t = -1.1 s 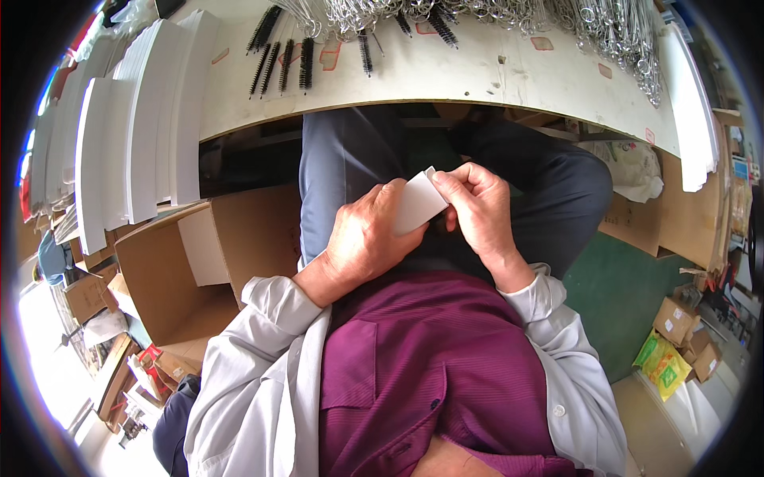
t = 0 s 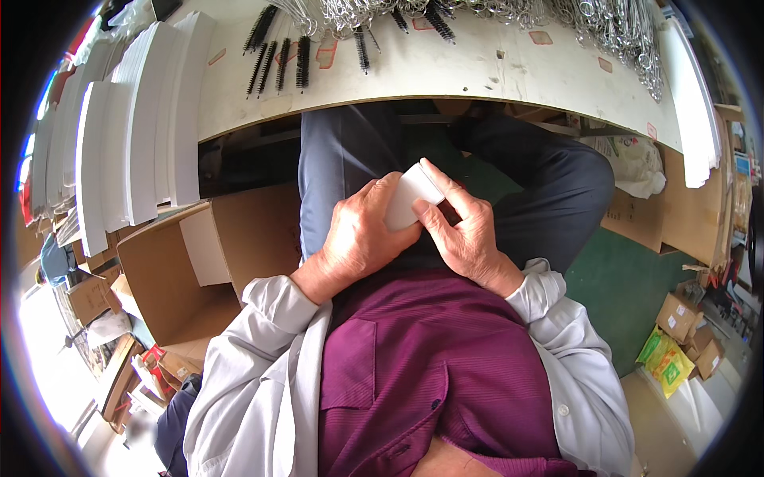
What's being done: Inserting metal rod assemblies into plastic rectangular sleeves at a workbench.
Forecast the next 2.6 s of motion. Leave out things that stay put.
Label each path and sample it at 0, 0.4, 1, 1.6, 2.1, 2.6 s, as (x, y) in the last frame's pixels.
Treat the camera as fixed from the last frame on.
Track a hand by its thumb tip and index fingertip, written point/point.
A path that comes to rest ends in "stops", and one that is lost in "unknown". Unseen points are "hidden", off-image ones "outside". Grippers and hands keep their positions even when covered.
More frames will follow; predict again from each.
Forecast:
long white rectangular sleeve box: (412, 198) (401, 189) (306, 135) (185, 48) stops
long wire brush with ring handle: hidden hidden hidden hidden outside (268, 1)
left hand: (413, 219)/(399, 175) (415, 213)/(395, 169) (329, 187)/(293, 155) (264, 49)/(235, 54) (314, 32)/(301, 40) (294, 22)/(290, 25)
right hand: (415, 204)/(421, 161) (417, 191)/(418, 157) (452, 116)/(454, 87) (494, 65)/(494, 59) stops

